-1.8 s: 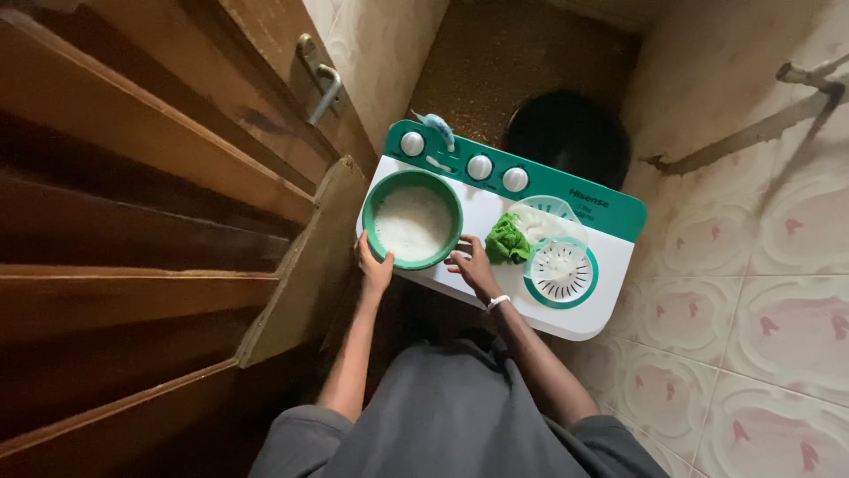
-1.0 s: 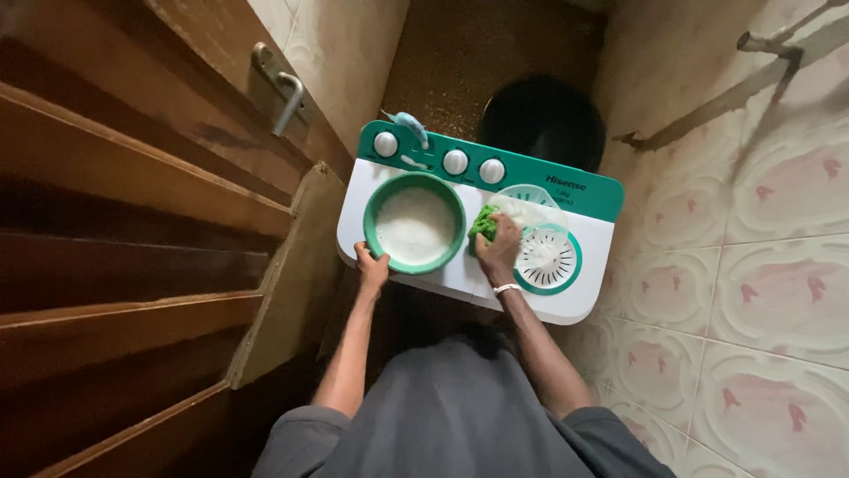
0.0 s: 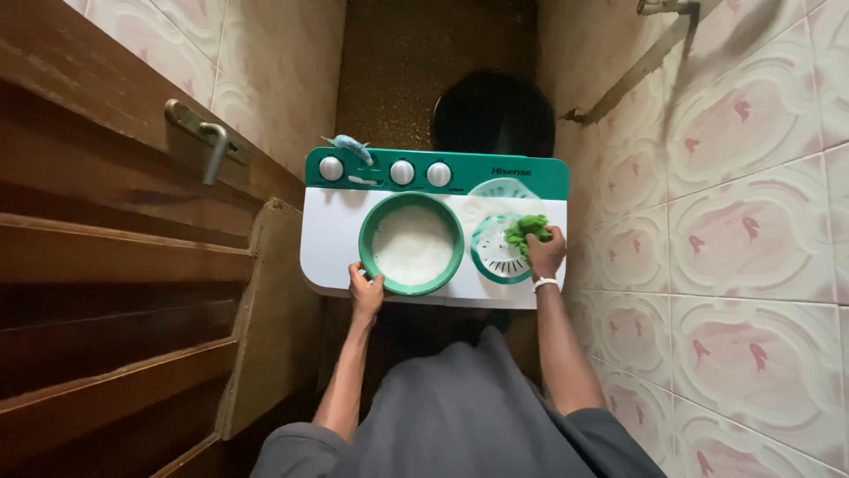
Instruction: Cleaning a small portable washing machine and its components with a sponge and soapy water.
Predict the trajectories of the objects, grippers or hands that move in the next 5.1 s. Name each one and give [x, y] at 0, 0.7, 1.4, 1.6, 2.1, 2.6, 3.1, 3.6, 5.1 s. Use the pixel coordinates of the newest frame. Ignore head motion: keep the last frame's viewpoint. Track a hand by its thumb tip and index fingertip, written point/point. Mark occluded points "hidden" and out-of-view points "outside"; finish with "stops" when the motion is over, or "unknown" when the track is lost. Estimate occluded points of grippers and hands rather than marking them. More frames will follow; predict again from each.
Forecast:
green plastic basin: [411, 244] [379, 233] [368, 232] stops
green sponge cloth: [527, 232] [531, 248] [454, 259] [444, 262] [471, 251] [464, 293] [463, 292] [496, 329] [495, 271]
translucent slotted plastic disc: [503, 220] [511, 218] [447, 226] [444, 226] [484, 223] [528, 248] [541, 269] [578, 251] [579, 286]
white spin tub lid with round green vent: [504, 250] [504, 250] [504, 250] [504, 250] [504, 250] [504, 250] [504, 250] [521, 232] [531, 161]
left hand: [380, 274]/[364, 265] [358, 269]/[342, 264] [348, 269]/[326, 258] [359, 261]/[326, 240] [476, 276]/[443, 245] [458, 278]/[460, 282] [457, 277]/[457, 273] [498, 321]/[502, 312] [509, 258]/[490, 251]
right hand: [528, 235]/[539, 229] [537, 251]/[546, 244] [461, 260]/[469, 246] [451, 265]/[455, 249] [485, 260]/[490, 258] [531, 276]/[551, 276] [543, 295]/[547, 291] [584, 274]/[586, 266] [554, 309]/[550, 310]

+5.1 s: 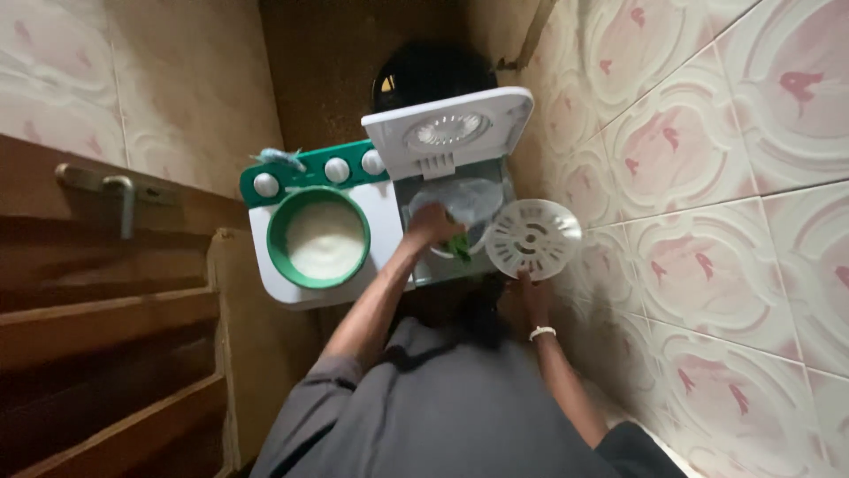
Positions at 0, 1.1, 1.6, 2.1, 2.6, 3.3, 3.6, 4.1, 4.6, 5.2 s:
green sponge cloth: [456, 246] [447, 201] [446, 197] [437, 276] [452, 264] [440, 202] [413, 256] [557, 230] [482, 155] [430, 166]
translucent slotted plastic disc: [533, 239] [465, 226] [461, 225] hidden hidden hidden hidden hidden hidden hidden
white spin tub lid with round green vent: [447, 131] [447, 131] [447, 131] [447, 131] [447, 131] [444, 122] [454, 139] [457, 210] [445, 217] [445, 217]
translucent hinged inner lid: [459, 204] [455, 181] [460, 176] [457, 204] [452, 211] [452, 211] [452, 211] hidden hidden hidden
left hand: [463, 230]/[446, 227] [443, 191]/[438, 180] [445, 190]/[438, 177] [440, 251]/[443, 244] [448, 246]/[447, 238] [394, 119]/[393, 88] [411, 147]/[424, 131] [453, 273]/[475, 244] [422, 283]/[428, 253] [430, 280]/[430, 269]
right hand: [519, 268]/[517, 269] [459, 253]/[451, 236] [464, 235]/[464, 232] [489, 218]/[484, 213] [476, 247]/[463, 242] [439, 231]/[442, 210] [423, 276]/[418, 267] [561, 235]/[568, 216] [461, 174]/[471, 149] [450, 168]/[453, 144]

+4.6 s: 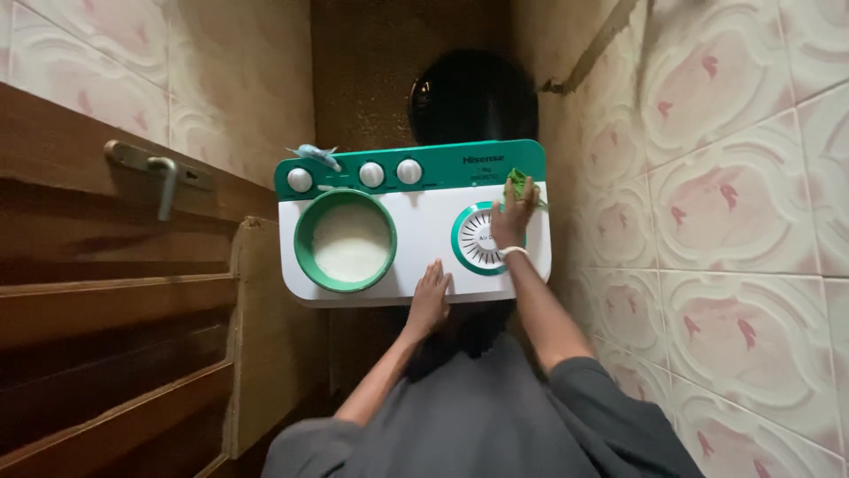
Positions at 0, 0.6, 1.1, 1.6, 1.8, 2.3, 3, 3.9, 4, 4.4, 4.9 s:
green plastic basin: [345, 240] [345, 240] [345, 240] [345, 240] [345, 240] [342, 242] [399, 233] [484, 209] [482, 210] [481, 208] [485, 203]
green sponge cloth: [519, 186] [464, 188] [423, 211] [510, 275] [451, 297] [402, 278] [453, 264] [531, 251] [528, 252] [507, 208] [479, 215]
left hand: [438, 305]/[448, 275] [446, 302]/[447, 290] [444, 311]/[446, 288] [420, 299]/[416, 268] [413, 298]/[411, 268] [322, 272]/[292, 246] [351, 247]/[346, 238] [437, 211]/[433, 206] [434, 212]/[430, 207] [439, 223]/[431, 210] [428, 242]/[427, 221]
right hand: [494, 201]/[509, 178] [483, 193]/[491, 170] [421, 226]/[417, 216] [509, 276]/[518, 264] [451, 294]/[457, 285] [403, 254]/[401, 261] [444, 245]/[451, 251] [526, 220]/[529, 229] [529, 221]/[533, 222] [502, 217]/[518, 192] [477, 222]/[476, 199]

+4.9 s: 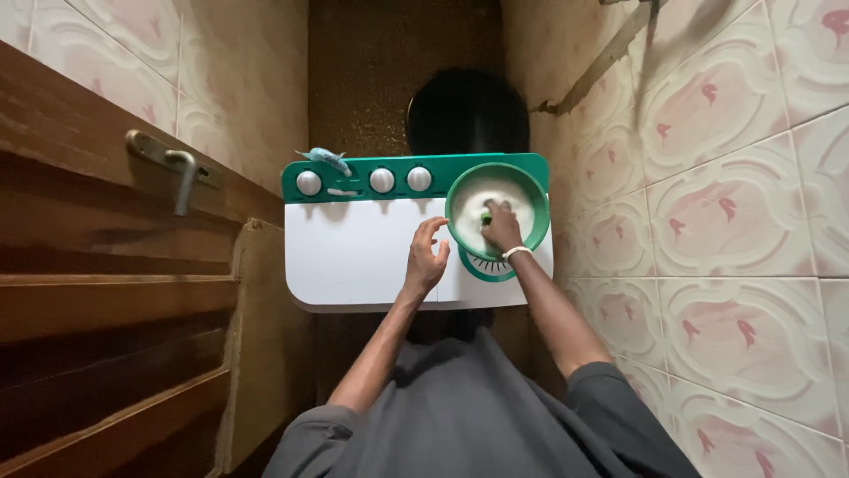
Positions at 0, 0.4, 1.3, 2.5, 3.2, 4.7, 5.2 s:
green sponge cloth: [487, 219] [488, 213] [492, 206] [401, 220] [363, 235] [388, 246] [328, 213]
left hand: [445, 241]/[446, 220] [434, 242]/[435, 223] [412, 249]/[413, 228] [374, 283]/[359, 247] [354, 293]/[335, 237] [363, 284]/[334, 230] [339, 287]/[324, 249]
right hand: [485, 226]/[485, 204] [481, 218]/[491, 200] [481, 227]/[480, 198] [405, 220]/[404, 211] [366, 266]/[355, 240] [375, 279]/[383, 252] [332, 246]/[326, 221]

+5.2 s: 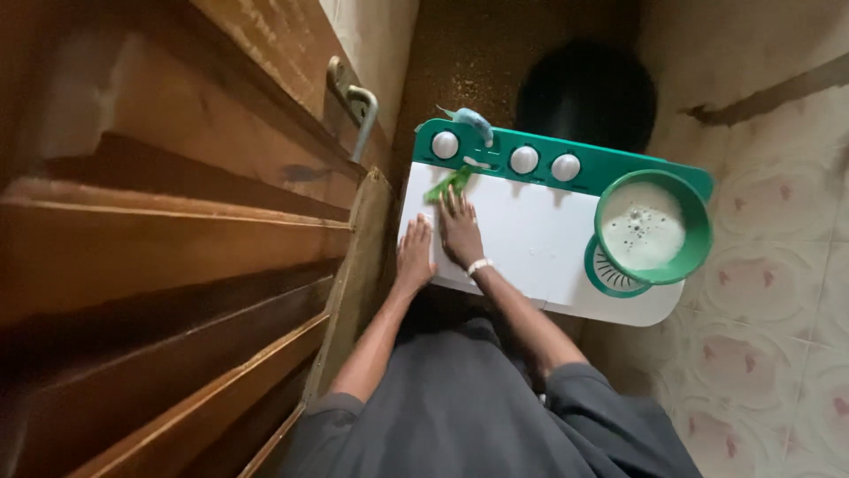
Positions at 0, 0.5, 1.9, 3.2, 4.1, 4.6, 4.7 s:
green sponge cloth: [448, 186] [431, 194] [502, 240] [547, 144] [503, 144] [478, 158] [460, 155]
left hand: [432, 263]/[428, 221] [423, 251]/[407, 214] [440, 283]/[428, 211] [447, 277]/[440, 198] stops
right hand: [442, 221]/[443, 193] [434, 230]/[423, 201] [482, 269]/[498, 240] [525, 162]/[538, 132] [484, 158]/[483, 154] [479, 157]/[482, 152] [465, 151]/[468, 147]

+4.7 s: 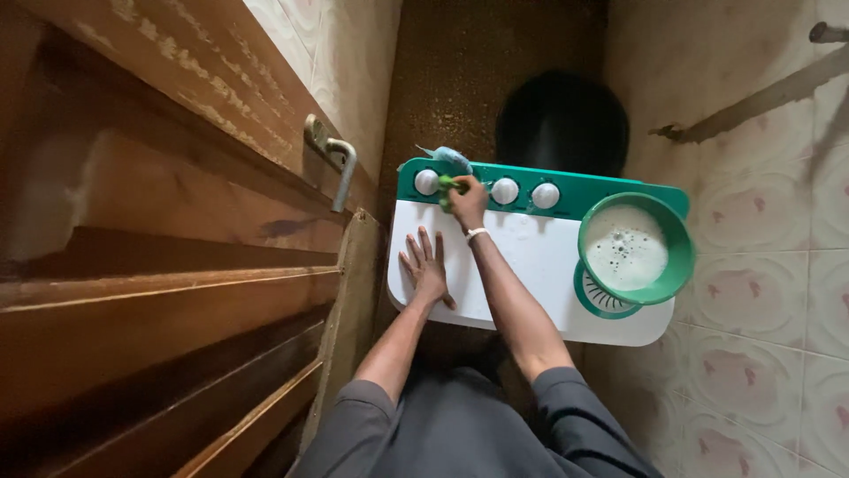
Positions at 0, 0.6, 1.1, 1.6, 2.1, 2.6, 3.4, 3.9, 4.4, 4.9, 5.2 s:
green sponge cloth: [450, 189] [424, 182] [413, 173] [395, 220] [440, 174] [425, 234] [443, 207] [470, 214] [461, 227] [450, 177] [440, 216]
left hand: [452, 308]/[435, 232] [459, 307]/[435, 232] [458, 309]/[435, 234] [458, 302]/[428, 252] [458, 298]/[433, 247] [461, 295]/[429, 246] [461, 293]/[433, 246] [460, 295]/[434, 248] [454, 315]/[434, 248] [456, 317]/[429, 253] [446, 319]/[430, 258]
right hand: [454, 185]/[457, 181] [423, 188]/[431, 164] [417, 191]/[400, 184] [400, 218]/[393, 216] [444, 181]/[440, 169] [424, 235]/[431, 230] [439, 198]/[456, 188] [473, 201]/[487, 197] [456, 235]/[470, 213] [441, 193]/[448, 171] [432, 227]/[441, 208]

